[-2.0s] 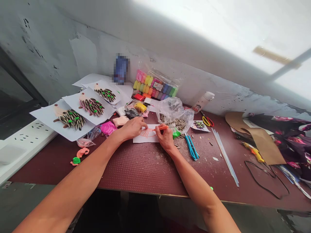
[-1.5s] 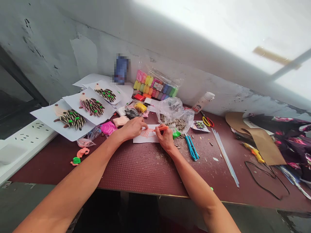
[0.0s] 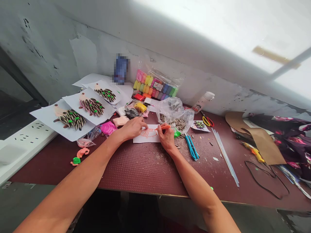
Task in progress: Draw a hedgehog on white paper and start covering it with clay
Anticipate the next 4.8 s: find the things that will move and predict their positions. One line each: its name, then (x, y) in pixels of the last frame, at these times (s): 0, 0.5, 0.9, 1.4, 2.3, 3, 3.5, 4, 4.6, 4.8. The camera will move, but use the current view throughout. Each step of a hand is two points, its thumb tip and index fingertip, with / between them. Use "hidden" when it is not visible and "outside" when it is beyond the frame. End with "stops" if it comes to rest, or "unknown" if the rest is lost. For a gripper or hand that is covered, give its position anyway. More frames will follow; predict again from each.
orange marker pen: (163, 127) (162, 128) (161, 128) (161, 128) (163, 128) (159, 130) stops
right hand: (158, 125)/(158, 130) (157, 126)/(157, 130) (157, 126)/(157, 131) (156, 126)/(157, 131) (158, 125)/(158, 130) (154, 128)/(153, 132) stops

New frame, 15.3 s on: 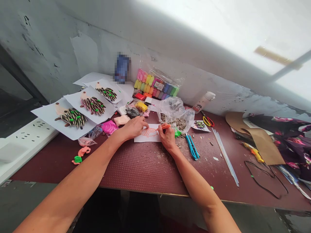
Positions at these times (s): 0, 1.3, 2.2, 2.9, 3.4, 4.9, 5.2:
orange marker pen: (164, 127) (165, 128) (159, 131) (159, 130) (158, 131) (160, 130) (161, 130)
right hand: (159, 125)/(159, 130) (161, 126)/(160, 131) (154, 129)/(153, 133) (154, 129)/(153, 133) (153, 129)/(152, 134) (155, 128)/(154, 134) (156, 128)/(155, 133)

